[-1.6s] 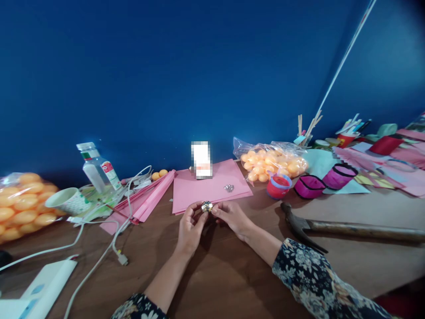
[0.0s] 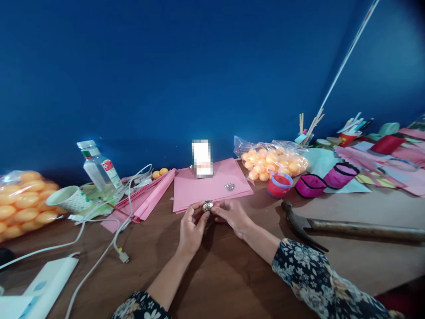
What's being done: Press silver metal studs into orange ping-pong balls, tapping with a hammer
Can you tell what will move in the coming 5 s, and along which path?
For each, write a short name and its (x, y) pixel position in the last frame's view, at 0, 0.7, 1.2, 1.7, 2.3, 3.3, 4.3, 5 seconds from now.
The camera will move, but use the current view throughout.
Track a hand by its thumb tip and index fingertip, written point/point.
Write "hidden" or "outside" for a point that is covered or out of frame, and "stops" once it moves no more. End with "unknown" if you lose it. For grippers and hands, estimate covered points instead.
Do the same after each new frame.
silver stud-covered ball: (208, 206) (206, 206) (207, 207) (208, 209) (209, 206) (204, 206) (217, 212) (212, 208)
claw hammer with wooden handle: (333, 228) (333, 228) (333, 228) (333, 228) (333, 228) (333, 228) (286, 249) (263, 243)
left hand: (209, 212)/(205, 203) (205, 210)/(204, 205) (208, 212)/(206, 200) (204, 210)/(205, 200) (206, 210)/(206, 201) (207, 210)/(204, 199) (213, 217)/(213, 203) (208, 213)/(210, 210)
right hand: (212, 208)/(215, 210) (212, 210)/(213, 205) (214, 207)/(212, 204) (214, 208)/(211, 203) (213, 211)/(211, 200) (260, 218)/(253, 209) (287, 260)/(273, 251) (258, 252)/(255, 249)

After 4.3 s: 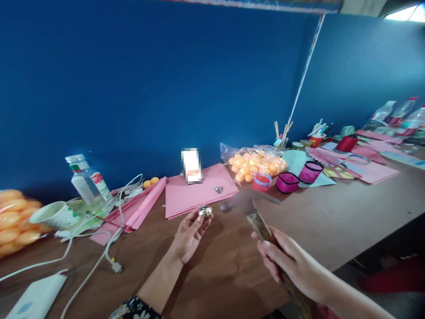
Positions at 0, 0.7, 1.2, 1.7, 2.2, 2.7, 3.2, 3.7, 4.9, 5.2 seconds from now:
claw hammer with wooden handle: (264, 235) (246, 232) (240, 231) (239, 230) (238, 229) (236, 231) (237, 230) (241, 228) (237, 231) (237, 231)
right hand: (264, 241)/(254, 238) (241, 239)/(239, 239) (238, 237)/(241, 243) (237, 237)/(238, 241) (237, 239)/(237, 241) (235, 240)/(237, 243) (237, 239)/(240, 245) (238, 238)/(240, 243) (237, 241)/(239, 246) (237, 242)/(238, 245)

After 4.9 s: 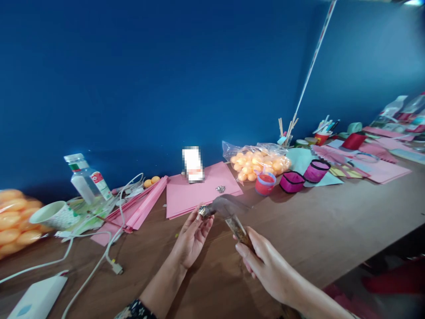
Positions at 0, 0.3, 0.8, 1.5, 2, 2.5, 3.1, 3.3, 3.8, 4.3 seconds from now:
silver stud-covered ball: (203, 213) (203, 213) (202, 213) (202, 212) (202, 213) (204, 211) (205, 212) (204, 212) (180, 199) (172, 179)
claw hammer with wooden handle: (240, 234) (240, 234) (241, 234) (241, 234) (254, 231) (327, 251) (336, 229) (327, 223) stops
left hand: (202, 216)/(202, 207) (202, 217)/(202, 209) (203, 218)/(199, 208) (200, 215)/(203, 212) (198, 214)/(206, 212) (199, 215)/(204, 211) (200, 215)/(205, 210) (200, 214)/(205, 210) (183, 201)/(181, 196) (171, 184)/(169, 180)
right hand: (240, 244)/(243, 250) (240, 245)/(242, 249) (241, 247)/(242, 250) (241, 245)/(239, 250) (257, 239)/(255, 243) (301, 242)/(296, 234) (313, 223)/(308, 215) (310, 220)/(306, 211) (254, 230)/(246, 219) (225, 224)/(219, 220)

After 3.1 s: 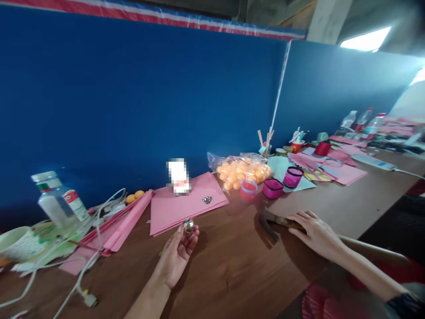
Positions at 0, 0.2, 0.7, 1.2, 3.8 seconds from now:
silver stud-covered ball: (189, 226) (189, 225) (164, 214) (156, 194) (162, 191)
claw hammer with wooden handle: (309, 230) (302, 225) (307, 227) stops
left hand: (185, 229)/(189, 224) (185, 228)/(189, 224) (167, 216)/(165, 211) (155, 199)/(153, 194) (216, 244)/(218, 230)
right hand: (291, 227)/(287, 220) (288, 223)/(285, 216) (237, 239)/(230, 229) (211, 236)/(204, 232) (241, 161)/(244, 159)

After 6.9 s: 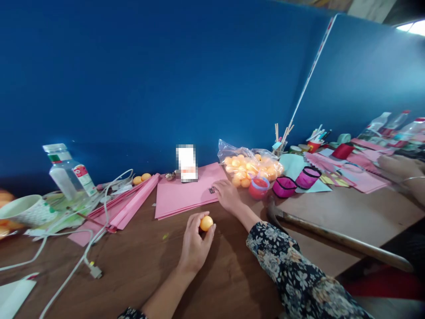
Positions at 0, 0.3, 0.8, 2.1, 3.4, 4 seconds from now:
orange ping-pong ball: (207, 223) (206, 223) (207, 224) (207, 223) (197, 214) (197, 211)
left hand: (211, 225)/(209, 214) (212, 225)/(210, 214) (211, 225)/(210, 215) (212, 226)/(210, 214) (199, 217)/(193, 205) (197, 216)/(192, 205)
right hand: (217, 190)/(212, 188) (223, 185)/(218, 183) (228, 183)/(223, 179) (226, 186)/(224, 186) (209, 204)/(208, 207) (206, 211)/(206, 212)

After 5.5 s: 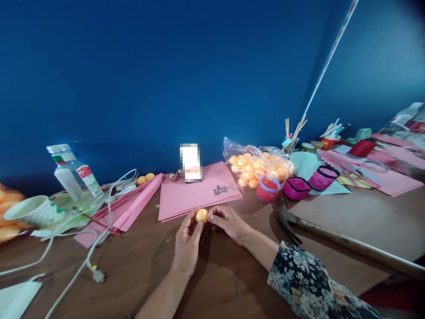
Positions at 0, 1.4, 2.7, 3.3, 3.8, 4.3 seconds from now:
right hand: (208, 216)/(209, 219) (207, 218)/(207, 212) (230, 187)/(228, 187) (231, 188)/(229, 188) (233, 185)/(231, 184) (213, 212)/(209, 213)

